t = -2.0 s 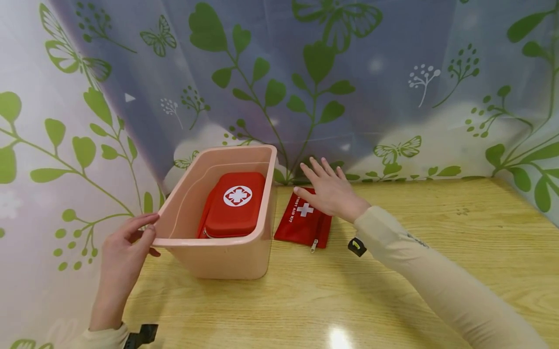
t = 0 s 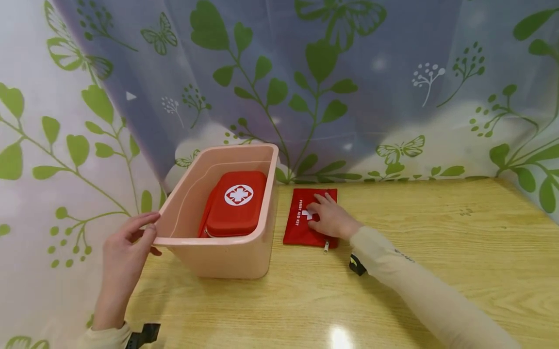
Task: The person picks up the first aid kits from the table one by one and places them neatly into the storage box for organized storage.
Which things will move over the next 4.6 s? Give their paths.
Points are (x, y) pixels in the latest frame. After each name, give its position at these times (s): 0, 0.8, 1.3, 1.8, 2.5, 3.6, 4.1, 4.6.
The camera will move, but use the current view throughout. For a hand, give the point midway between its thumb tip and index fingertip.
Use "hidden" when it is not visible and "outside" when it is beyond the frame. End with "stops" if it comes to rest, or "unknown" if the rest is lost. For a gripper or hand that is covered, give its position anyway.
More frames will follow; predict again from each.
flat red first aid zipper pouch: (312, 216) (322, 218) (322, 218) (324, 217) (329, 222) (323, 213) (322, 206) (324, 199)
right hand: (307, 214) (316, 208) (323, 203) (325, 199) (336, 205) (337, 197) (338, 191) (340, 185)

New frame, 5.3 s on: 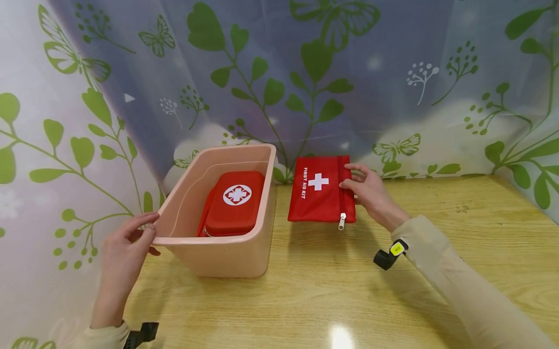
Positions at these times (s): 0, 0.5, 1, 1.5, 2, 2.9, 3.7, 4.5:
flat red first aid zipper pouch: (322, 187) (321, 181) (320, 173) (313, 165) (302, 158) (275, 158) (250, 167) (237, 171)
right hand: (340, 174) (340, 168) (340, 160) (335, 152) (324, 146) (299, 146) (277, 154) (262, 156)

